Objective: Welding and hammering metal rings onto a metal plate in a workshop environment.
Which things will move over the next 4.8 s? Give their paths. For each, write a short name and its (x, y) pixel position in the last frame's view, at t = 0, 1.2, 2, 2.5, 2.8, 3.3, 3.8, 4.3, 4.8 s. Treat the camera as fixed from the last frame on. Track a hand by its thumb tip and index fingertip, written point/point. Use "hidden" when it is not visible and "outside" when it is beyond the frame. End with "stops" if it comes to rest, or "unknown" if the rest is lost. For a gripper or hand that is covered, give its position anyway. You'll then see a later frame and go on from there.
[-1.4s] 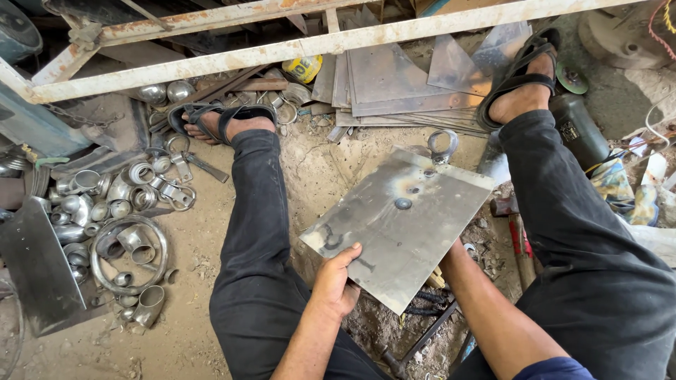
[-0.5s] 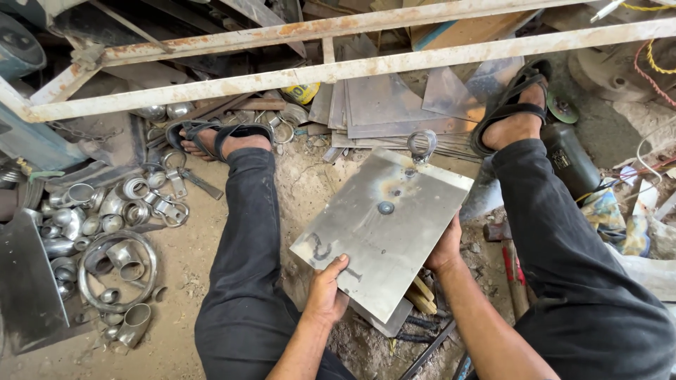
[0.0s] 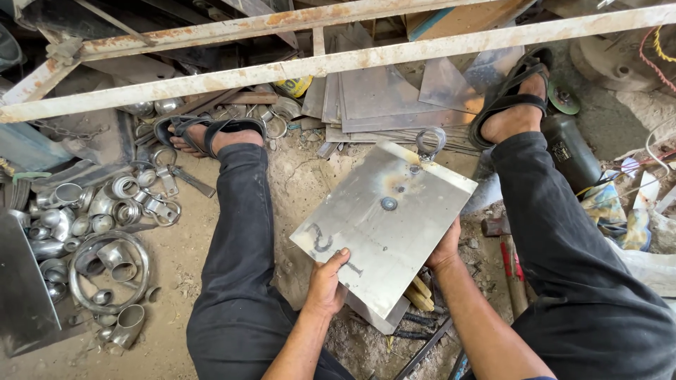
hammer with dark metal handle: (423, 353) (423, 353) (423, 353) (423, 353) (423, 353) (413, 369) (422, 365) (468, 230) (483, 194)
left hand: (347, 252)/(348, 238) (344, 248)/(346, 239) (340, 250)/(331, 245) (341, 250)/(330, 242) (340, 250)/(329, 243) (335, 244)/(326, 237) (335, 242)/(325, 235) (335, 242)/(328, 236) (334, 242)/(330, 239)
right hand: (455, 201)/(419, 195) (452, 233)/(420, 235) (485, 265)/(481, 263) (459, 284)/(461, 285) (441, 311)/(443, 310) (422, 361)/(414, 359) (429, 377)/(425, 373) (481, 280)/(489, 284) (470, 224)/(462, 233)

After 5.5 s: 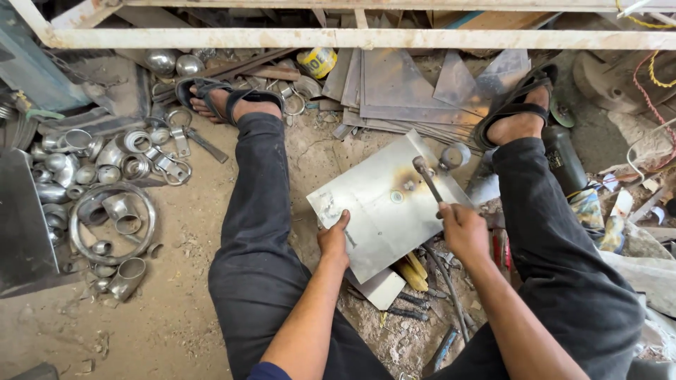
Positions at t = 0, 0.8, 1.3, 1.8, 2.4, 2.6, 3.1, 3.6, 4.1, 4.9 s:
steel plate with welded ring: (388, 204) (384, 196) (384, 194) (387, 195) (387, 196) (386, 196) (387, 194) (387, 196) (385, 197) (377, 192)
hammer with dark metal handle: (432, 187) (456, 247) (437, 263) stops
left hand: (347, 211)/(342, 212) (343, 207)/(337, 207) (342, 205)/(335, 207) (343, 206)/(337, 206) (344, 205)/(338, 206) (344, 205)/(338, 207) (344, 205)/(337, 206) (345, 206)/(337, 207) (343, 205)/(336, 208) (340, 198)/(336, 201)
right hand: (444, 203)/(443, 215) (447, 256)/(447, 262) (464, 261)/(460, 260) (473, 270)/(475, 267) (466, 269)/(477, 275) (482, 266)/(485, 266) (481, 262)/(478, 255) (472, 262)/(475, 253) (475, 245)/(481, 243) (418, 169)/(415, 166)

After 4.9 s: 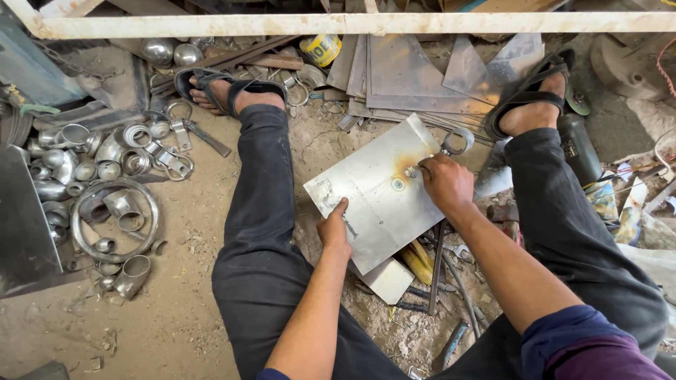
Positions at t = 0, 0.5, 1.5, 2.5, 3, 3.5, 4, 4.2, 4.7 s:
steel plate with welded ring: (382, 193) (383, 191) (388, 191) (394, 191) (396, 191) (395, 194) stops
left hand: (345, 200)/(340, 202) (344, 199)/(336, 201) (349, 207)/(339, 209) (359, 218)/(347, 226) (361, 224)/(346, 235) (360, 223)/(347, 237) (359, 225)/(349, 233) (360, 226)/(349, 234) (361, 215)/(343, 210)
right hand: (424, 170)/(421, 167) (436, 175)/(432, 169) (444, 269)/(439, 250) (438, 275)/(432, 255) (438, 275)/(432, 254) (438, 275)/(432, 256) (437, 276)/(432, 256) (437, 275)/(432, 255) (582, 249)/(582, 227)

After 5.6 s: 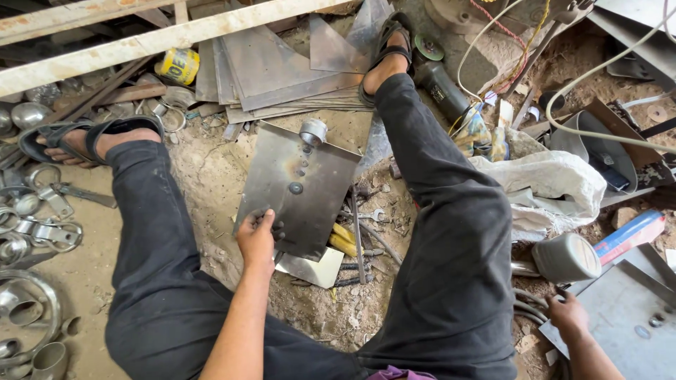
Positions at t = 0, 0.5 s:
steel plate with welded ring: (297, 190) (313, 186)
left hand: (269, 213)/(268, 211) (246, 220)/(244, 216)
right hand: (547, 295)/(559, 292) (459, 247)/(468, 239)

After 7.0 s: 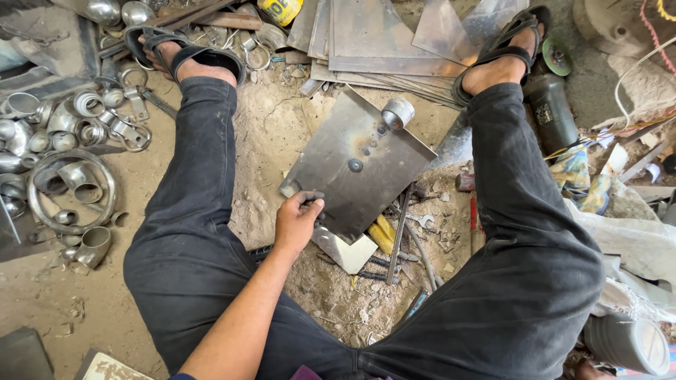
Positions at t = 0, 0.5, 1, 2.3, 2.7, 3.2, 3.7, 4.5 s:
welding electrode rod: hidden hidden hidden (117, 183) (85, 197) (180, 174) (206, 168) (188, 176)
yellow and black electrode holder: hidden hidden hidden hidden (299, 235) (326, 226) (334, 225) (327, 226)
left hand: (321, 202)/(323, 196) (322, 200)/(324, 194) (327, 207)/(330, 201) (193, 184)/(207, 174) (158, 189)/(175, 177) (243, 180)/(246, 171) (258, 178)/(260, 167) (246, 178)/(244, 165)

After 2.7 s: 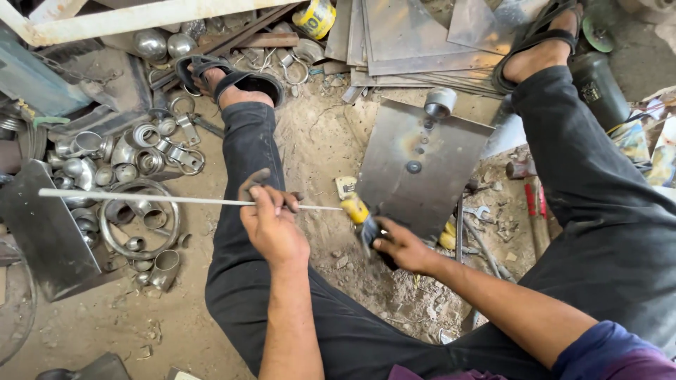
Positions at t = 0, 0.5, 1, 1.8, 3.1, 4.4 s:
welding electrode rod: (192, 201) (263, 175) (286, 166) (270, 175) (306, 176) (316, 176)
yellow and black electrode holder: (371, 229) (400, 216) (406, 216) (398, 218) (408, 212) (411, 209)
left hand: (255, 188)/(267, 175) (322, 175)/(325, 165) (337, 171)/(337, 160) (325, 172)/(321, 160) (346, 173)/(339, 159) (357, 173)/(353, 164)
right hand: (376, 243)/(370, 221) (397, 234)/(395, 204) (395, 242)/(406, 203) (388, 227)/(388, 216) (402, 210)/(397, 210) (404, 206)/(398, 206)

